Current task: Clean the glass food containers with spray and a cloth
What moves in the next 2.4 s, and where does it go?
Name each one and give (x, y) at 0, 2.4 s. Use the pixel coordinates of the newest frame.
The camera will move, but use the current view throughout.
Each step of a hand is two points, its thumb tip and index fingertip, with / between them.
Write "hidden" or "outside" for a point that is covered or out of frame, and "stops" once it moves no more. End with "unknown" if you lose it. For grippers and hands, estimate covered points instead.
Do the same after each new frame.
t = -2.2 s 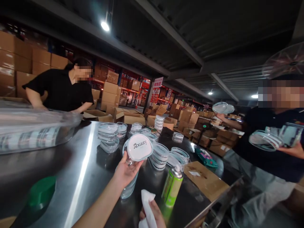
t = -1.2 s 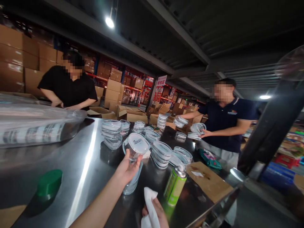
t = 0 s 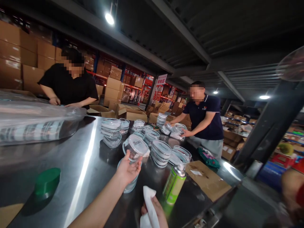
oval glass container with white printed lid: (137, 146) (140, 136)
white cloth: (150, 206) (155, 182)
left hand: (131, 151)/(134, 155) (126, 145)/(129, 147)
right hand: (152, 197)/(147, 198) (155, 179)/(152, 178)

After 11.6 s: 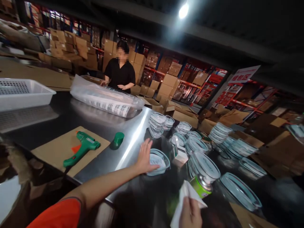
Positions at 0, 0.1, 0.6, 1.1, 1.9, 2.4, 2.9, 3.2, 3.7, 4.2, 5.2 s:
oval glass container with white printed lid: (157, 162) (156, 161) (157, 161) (158, 164) (157, 165) (158, 166) (158, 163) (156, 150) (156, 154) (157, 159) (157, 159)
white cloth: (186, 200) (170, 183) (160, 166) (168, 166) (154, 165) (159, 169) (168, 178) (165, 192) (168, 193) (175, 166) (160, 159)
left hand: (160, 170)/(155, 144) (155, 170)/(148, 143) (154, 173)/(150, 150) (154, 176)/(152, 152) (153, 177)/(152, 153) (153, 177)/(151, 153) (152, 173)/(151, 149) (150, 163)/(144, 138) (150, 168)/(145, 140) (150, 173)/(148, 144) (151, 174)/(148, 145)
right hand: (178, 191)/(176, 196) (172, 179)/(169, 185) (163, 169)/(157, 165) (166, 171)/(161, 168) (161, 170)/(156, 169) (161, 170)/(155, 170) (167, 182)/(162, 183) (166, 186)/(162, 191) (168, 190)/(166, 186) (175, 170)/(169, 169) (162, 164)/(158, 168)

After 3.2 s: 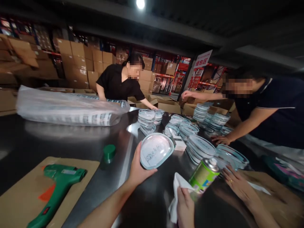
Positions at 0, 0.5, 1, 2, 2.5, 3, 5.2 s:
oval glass container with white printed lid: (156, 151) (158, 156) (161, 161) (160, 161) (163, 162) (164, 163) (145, 149)
white cloth: (179, 192) (182, 192) (181, 161) (163, 160) (183, 166) (163, 178) hidden
left hand: (154, 168)/(139, 143) (156, 175)/(141, 146) (158, 180)/(146, 149) (159, 180)/(146, 149) (162, 187)/(145, 150) (162, 185)/(147, 150) (136, 153)/(143, 152)
right hand: (178, 185)/(174, 191) (181, 189)/(177, 184) (182, 166)/(175, 167) (168, 165)/(165, 171) (188, 172)/(180, 172) (168, 175)/(161, 177) unknown

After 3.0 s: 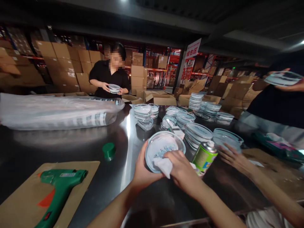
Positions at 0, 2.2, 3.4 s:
oval glass container with white printed lid: (164, 151) (145, 142) (145, 141)
left hand: (164, 172)/(146, 142) (136, 147)/(143, 145) (137, 146)/(142, 144)

